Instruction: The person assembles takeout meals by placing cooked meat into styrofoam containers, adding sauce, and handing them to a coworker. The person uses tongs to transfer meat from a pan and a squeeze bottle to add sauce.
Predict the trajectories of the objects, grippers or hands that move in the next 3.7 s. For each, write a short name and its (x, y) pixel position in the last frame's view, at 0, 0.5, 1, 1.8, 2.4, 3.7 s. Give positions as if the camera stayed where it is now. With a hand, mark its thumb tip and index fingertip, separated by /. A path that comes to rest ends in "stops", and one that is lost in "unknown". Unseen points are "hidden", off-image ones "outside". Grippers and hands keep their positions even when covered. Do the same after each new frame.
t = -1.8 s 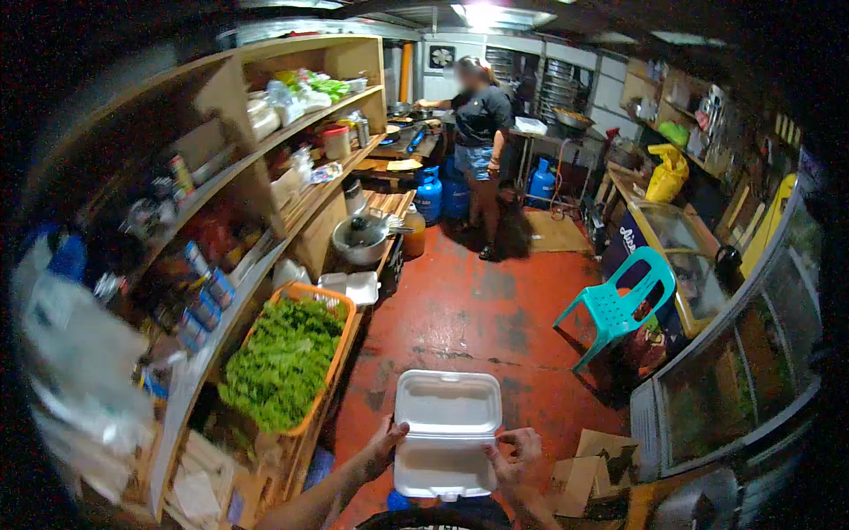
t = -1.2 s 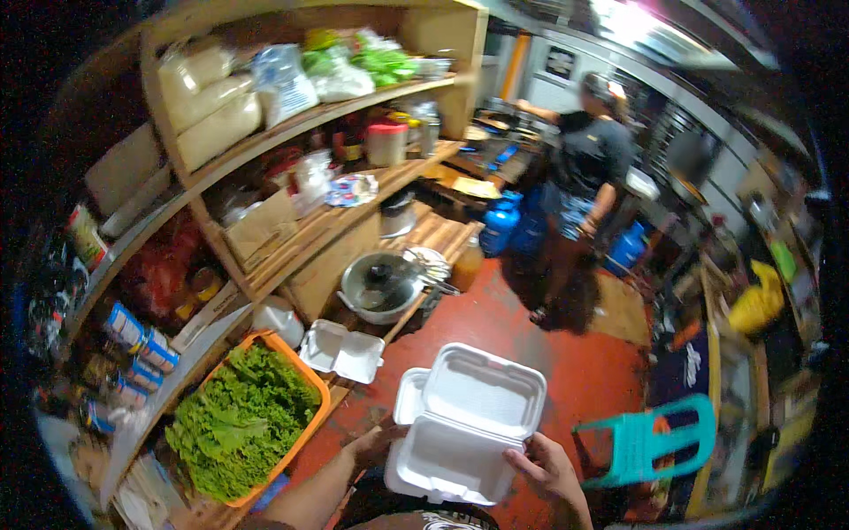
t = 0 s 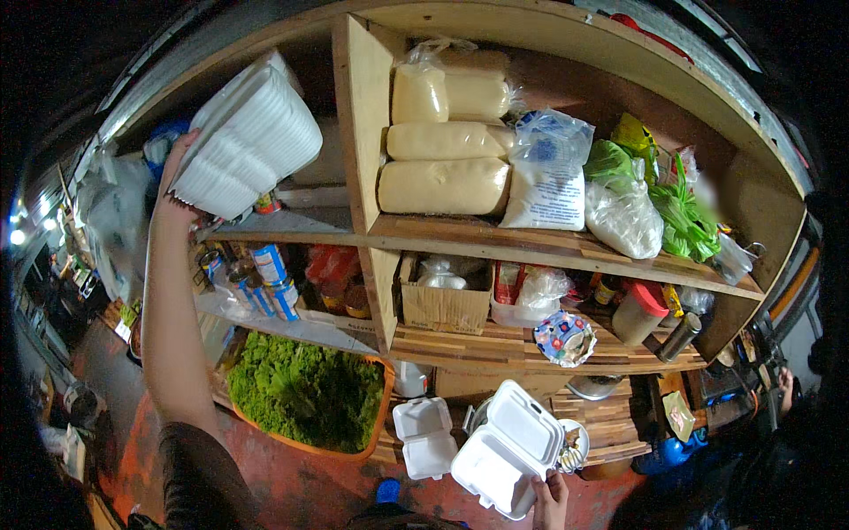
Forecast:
white styrofoam clamshell container: (508, 448) (476, 444) (443, 446) (328, 454) (173, 420) (161, 349)
left hand: (191, 133)/(216, 135) (261, 95)/(255, 94) (282, 285)/(276, 240) (306, 465)/(317, 460) (163, 429)/(168, 426) (150, 352)/(155, 352)
right hand: (535, 484)/(538, 475) (494, 479)/(495, 474) (463, 478)/(466, 475) (227, 450)/(222, 437) (175, 364)/(175, 359) (197, 348)/(200, 345)

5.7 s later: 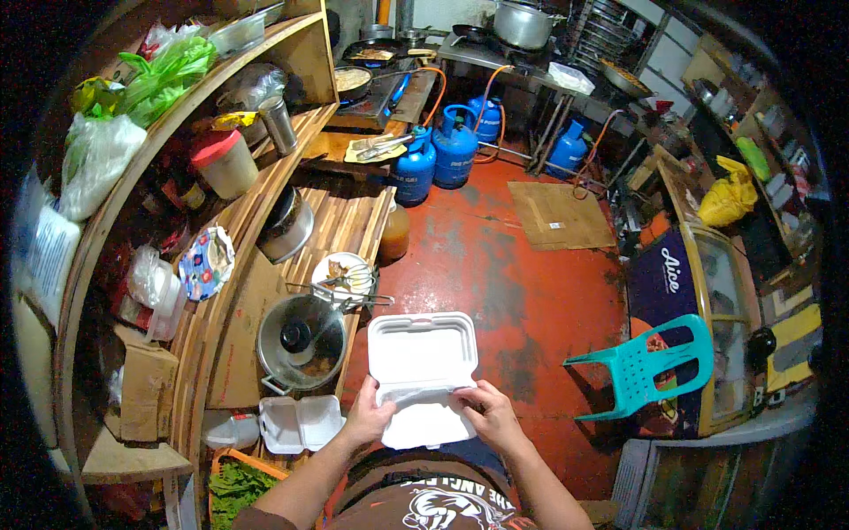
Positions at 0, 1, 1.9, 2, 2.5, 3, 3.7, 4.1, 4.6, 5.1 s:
white styrofoam clamshell container: (423, 378) (474, 198) (357, 210) stops
white paper liner sheet: (424, 411) (487, 223) (370, 215) stops
metal tongs: (385, 147) (385, 147) (385, 147) (385, 147) (374, 159) (431, 104) (438, 64) (429, 71) (408, 41) (392, 44)
left hand: (394, 403)/(391, 371) (472, 263)/(456, 246) (367, 252)/(349, 252) (375, 256)/(364, 258) (428, 278)/(433, 284) (420, 236)/(417, 242) (442, 191)/(437, 199) (447, 181)/(446, 190) (453, 187)/(453, 190) (477, 216)/(478, 218)
right hand: (464, 409)/(457, 398) (498, 245)/(485, 225) (439, 171)/(442, 176) (430, 156)/(430, 154) (400, 157)/(397, 156) (456, 111)/(446, 119) (451, 73)/(455, 72) (444, 76)/(448, 83) (413, 43)/(417, 49) (397, 49)/(401, 53)

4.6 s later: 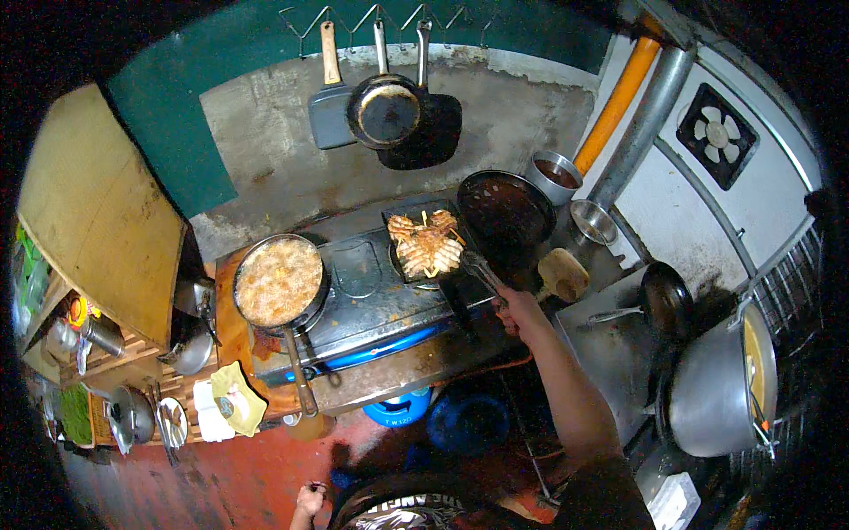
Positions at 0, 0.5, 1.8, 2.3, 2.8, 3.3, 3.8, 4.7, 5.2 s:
white styrofoam clamshell container: (210, 411) (210, 411) (210, 411) (210, 411) (210, 411) (210, 411) (210, 411) (213, 411) (195, 435)
metal tongs: (487, 278) (476, 253) (402, 282) (206, 416) (213, 443) (214, 454) (233, 442) (287, 487) (266, 465)
grilled meat skewer: (443, 220) (443, 220) (348, 217) (237, 357) (199, 422) (203, 434) (209, 429) (218, 430) (211, 456)
left hand: (324, 487)/(324, 487) (323, 517)/(324, 517) (302, 510)/(301, 509) outside outside outside outside (225, 422)/(226, 421) (187, 437)/(189, 436)
right hand: (501, 286)/(498, 303) (483, 266)/(483, 280) (458, 301)/(449, 317) (246, 431)/(250, 438) (241, 458)/(253, 451) (252, 463)/(246, 453) (260, 457)/(263, 457) (335, 519)/(344, 526) (328, 496)/(322, 495)

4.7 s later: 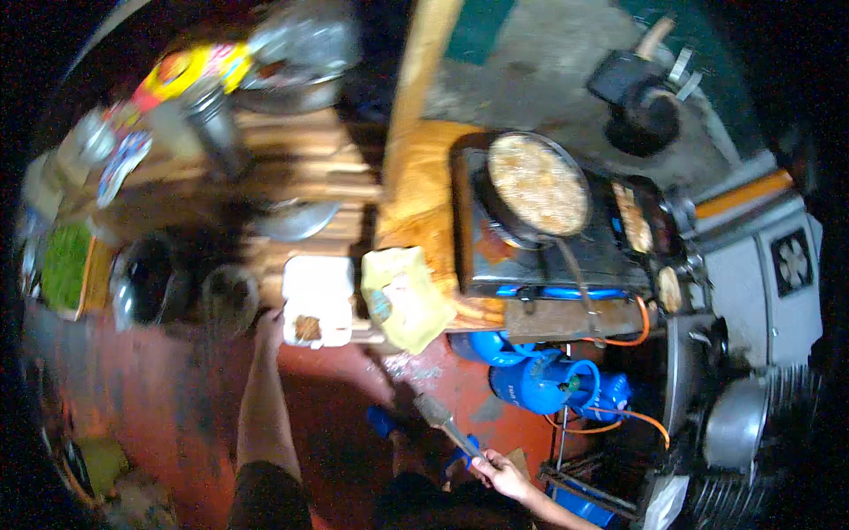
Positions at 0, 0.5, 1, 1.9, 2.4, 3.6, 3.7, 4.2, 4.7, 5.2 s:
white styrofoam clamshell container: (318, 301) (290, 331) (336, 354) (659, 347) (665, 344) (667, 345) (665, 349) (642, 351) (641, 343) (645, 352)
white paper liner sheet: (321, 325) (328, 341) (342, 374) (650, 367) (655, 363) (658, 364) (657, 364) (642, 350) stops
metal tongs: (448, 427) (501, 403) (677, 273) (646, 209) (682, 230) (677, 248) (682, 245) (679, 249) (680, 255) (686, 299)
grilled meat skewer: (308, 326) (300, 363) (354, 386) (676, 383) (681, 378) (683, 375) (683, 375) (670, 367) stops
grilled meat skewer: hidden hidden hidden (629, 219) (665, 217) (669, 229) (667, 220) (666, 220) (665, 222) (660, 261)
left hand: (305, 313)/(303, 313) (251, 325)/(251, 323) (284, 392)/(282, 377) (580, 410)/(562, 389) (585, 402)/(574, 383) (591, 401)/(579, 383) (592, 402)/(578, 384) (587, 402)/(579, 382) (593, 389)/(594, 374) (598, 377)/(594, 356)
right hand: (480, 465)/(480, 473) (545, 440)/(530, 440) (682, 293)/(676, 298) (656, 221)/(657, 227) (688, 246)/(688, 241) (685, 273)/(688, 264) (689, 267)/(689, 263) (683, 273)/(680, 273) (689, 284)/(679, 287) (698, 343)/(691, 335)

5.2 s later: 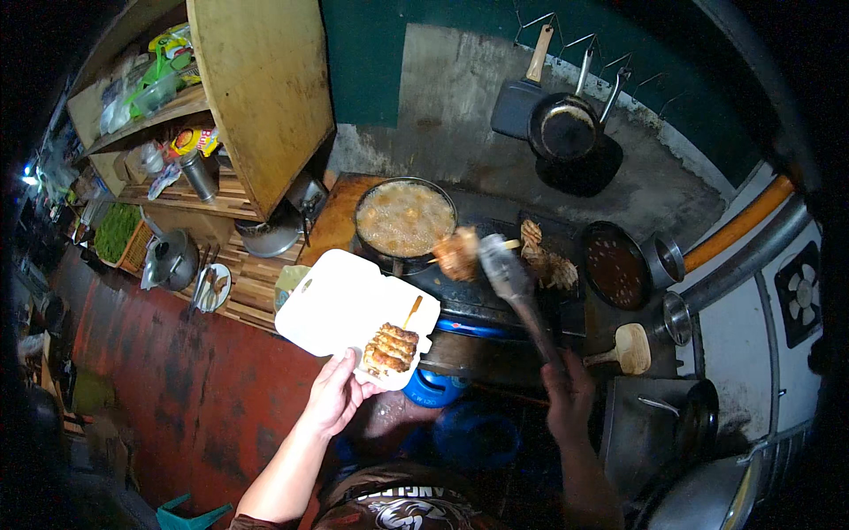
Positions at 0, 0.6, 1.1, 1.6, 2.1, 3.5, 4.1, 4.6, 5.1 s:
white styrofoam clamshell container: (358, 318) (279, 323) (284, 328) (304, 329) (342, 326) (275, 350) (162, 381) (113, 350) (109, 328)
white paper liner sheet: (398, 331) (315, 338) (317, 344) (336, 352) (373, 340) (317, 349) (182, 373) (125, 342) (119, 319)
metal tongs: (523, 305) (340, 376) (333, 399) (355, 392) (471, 334) (376, 392) (212, 402) (146, 355) (121, 320)
grilled meat skewer: (391, 348) (301, 356) (305, 362) (328, 370) (368, 354) (318, 358) (182, 385) (128, 348) (120, 322)
grilled meat skewer: (458, 253) (311, 319) (326, 324) (347, 332) (369, 322) (315, 330) (190, 359) (136, 329) (111, 302)
left hand: (347, 351)/(369, 342) (264, 350)/(295, 338) (268, 358)/(299, 351) (282, 361)/(318, 351) (317, 355)/(347, 343) (276, 386)/(305, 363) (167, 408)/(184, 388) (116, 372)/(127, 353) (112, 346)/(119, 331)
right hand: (550, 366)/(548, 357) (403, 431)/(390, 404) (377, 462)/(384, 428) (393, 448)/(408, 416) (497, 390)/(498, 380) (443, 408)/(443, 414) (246, 418)/(247, 425) (161, 360)/(168, 367) (131, 311)/(136, 319)

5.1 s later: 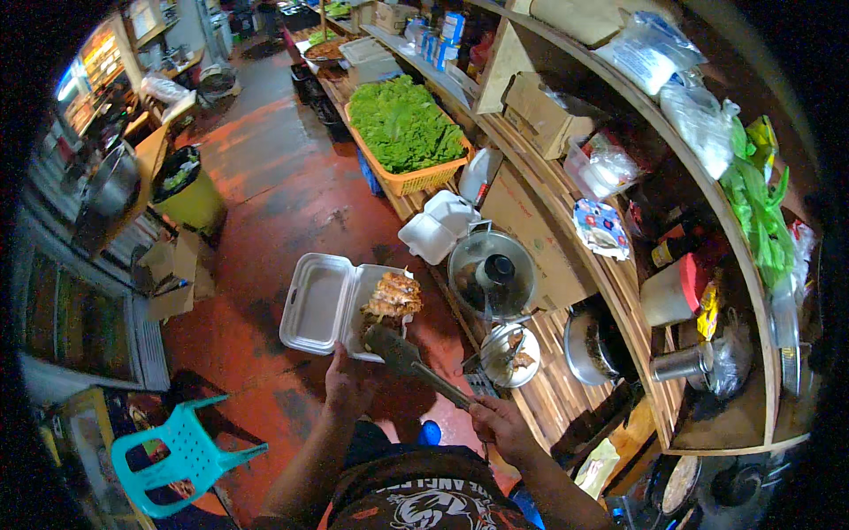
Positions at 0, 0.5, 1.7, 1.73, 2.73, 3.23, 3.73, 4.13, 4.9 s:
white styrofoam clamshell container: (348, 307) (299, 218) (469, 269) (500, 289) outside outside outside stops
white paper liner sheet: (381, 315) (318, 228) (475, 297) (504, 318) outside outside outside stops
metal tongs: (418, 368) (401, 263) (487, 400) (502, 430) outside outside stops
grilled meat skewer: (381, 322) (313, 241) (457, 305) (486, 324) outside outside outside stops
grilled meat skewer: (394, 294) (424, 228) hidden hidden hidden hidden hidden hidden hidden
left hand: (337, 342)/(368, 332) (284, 234)/(308, 236) (430, 270)/(455, 283) (462, 287)/(486, 300) outside outside outside stops
right hand: (474, 406)/(461, 406) (399, 292)/(396, 295) (459, 436)/(447, 433) (473, 461)/(462, 456) outside outside outside outside outside

